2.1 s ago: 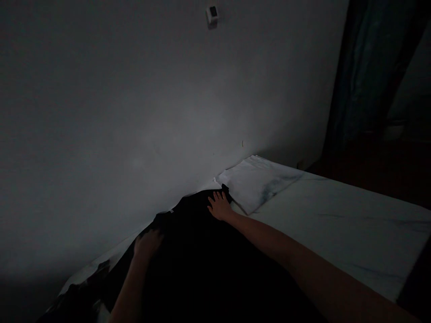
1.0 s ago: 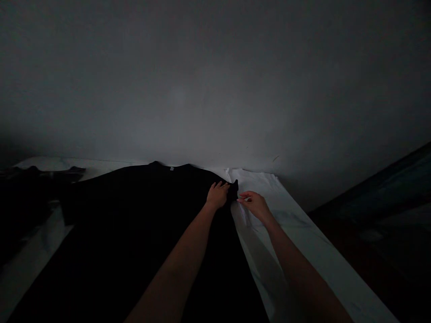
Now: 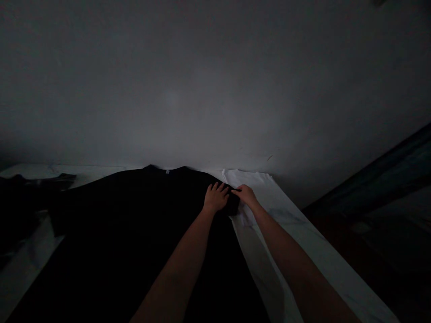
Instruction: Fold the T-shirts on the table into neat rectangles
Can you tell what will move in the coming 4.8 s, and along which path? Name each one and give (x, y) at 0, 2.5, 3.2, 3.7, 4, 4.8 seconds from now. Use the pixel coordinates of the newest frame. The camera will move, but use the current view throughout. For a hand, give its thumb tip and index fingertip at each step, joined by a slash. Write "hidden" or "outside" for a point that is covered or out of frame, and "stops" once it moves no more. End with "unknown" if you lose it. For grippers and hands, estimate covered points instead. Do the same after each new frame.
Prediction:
large black T-shirt: (147, 251) (158, 276) (186, 279) (184, 265) (177, 255) (177, 258)
left hand: (229, 195)/(229, 189) (49, 293)/(60, 266) (138, 306)/(152, 260) (135, 263)/(144, 254) (147, 182)/(149, 174) (159, 185)/(155, 175)

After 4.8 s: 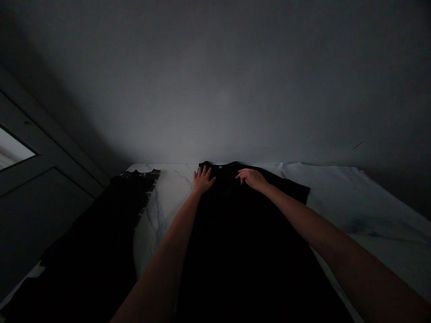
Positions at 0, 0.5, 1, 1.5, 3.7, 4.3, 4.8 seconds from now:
large black T-shirt: (236, 242) (237, 245) (243, 266) (247, 289) (243, 250) (239, 251) (241, 273)
left hand: (215, 177)/(210, 168) (216, 178)/(212, 168) (210, 199)/(214, 189) outside/(192, 314) (236, 191)/(235, 179) (247, 165)/(252, 177) (249, 176)/(247, 175)
right hand: (243, 179)/(239, 185) (217, 202)/(217, 185) (214, 230)/(206, 214) (214, 293)/(204, 291) (291, 187)/(301, 182) (247, 174)/(244, 174) (294, 242)/(297, 235)

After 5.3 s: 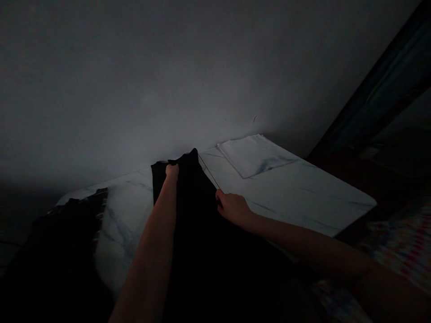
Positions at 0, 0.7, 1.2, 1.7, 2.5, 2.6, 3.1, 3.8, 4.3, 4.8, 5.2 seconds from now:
large black T-shirt: (199, 238) (208, 232) (208, 228) (193, 229) (194, 224) (193, 218) (195, 217) (194, 221) (195, 221) (199, 231) (199, 239)
left hand: (178, 163)/(176, 163) (209, 150)/(208, 151) unknown
right hand: (222, 203)/(219, 198) (243, 199)/(249, 198) (242, 199)/(251, 203) (225, 217)/(222, 215) (202, 167)/(202, 170) (199, 153)/(195, 152) (195, 158)/(192, 157) (189, 174)/(188, 167) (187, 178)/(186, 168) (200, 193)/(195, 182) (241, 241)/(241, 227)

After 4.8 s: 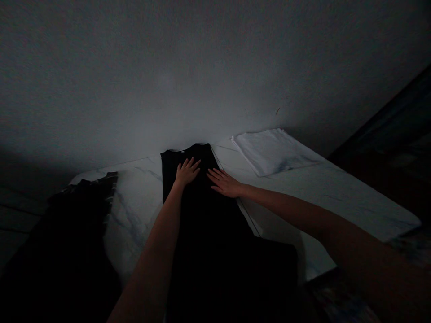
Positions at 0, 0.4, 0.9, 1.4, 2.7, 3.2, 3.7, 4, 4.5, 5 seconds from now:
large black T-shirt: (205, 224) (208, 235) (213, 245) (215, 248) (212, 240) (213, 243) (193, 184) (192, 177) (194, 178) (198, 184)
left hand: (199, 169)/(200, 160) (213, 196)/(211, 195) (247, 272)/(249, 261) outside/(281, 303) outside/(225, 296) outside unknown
right hand: (210, 187)/(205, 175) (253, 243)/(254, 228) (267, 294)/(260, 286) (241, 235)/(228, 220) (241, 266)/(220, 241) (281, 294)/(262, 307) (213, 144)/(211, 149) (200, 141)/(201, 144) (205, 145)/(210, 144) (222, 180)/(227, 183)

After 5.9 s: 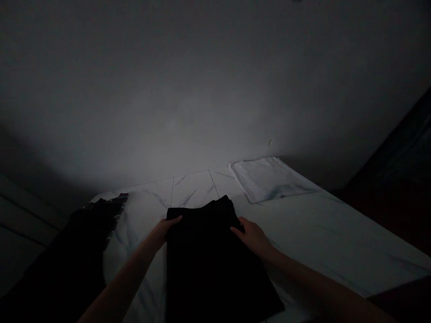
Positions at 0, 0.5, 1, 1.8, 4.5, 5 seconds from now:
large black T-shirt: (212, 265) (267, 209) (261, 181) (261, 185) (266, 177) (266, 177)
small black T-shirt: (74, 265) (74, 265) (74, 265) (74, 265) outside outside
left hand: (186, 217)/(185, 223) (229, 167)/(228, 170) (238, 168)/(229, 166) (236, 165)/(231, 165) (87, 236)/(85, 233) (128, 238)/(124, 239)
right hand: (231, 228)/(232, 225) (283, 177)/(279, 178) (272, 169)/(276, 174) (266, 160)/(272, 165) unknown

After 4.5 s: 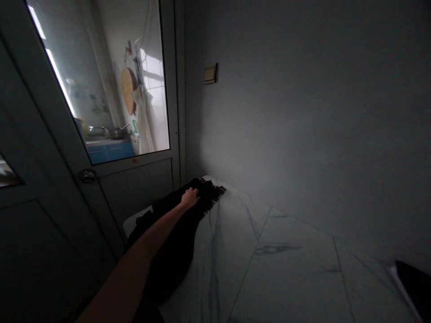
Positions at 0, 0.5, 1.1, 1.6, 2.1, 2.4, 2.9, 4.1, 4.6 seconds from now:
small black T-shirt: (175, 242) (178, 233) (241, 306) (294, 316) (347, 298) outside outside (373, 150) hidden
left hand: (199, 198)/(199, 195) (227, 231)/(226, 228) (323, 322)/(316, 310) (256, 222)/(255, 219) (253, 185)/(252, 181) (253, 202)/(248, 198) (240, 228)/(238, 220) (285, 61)/(272, 70) (246, 135)/(226, 145)

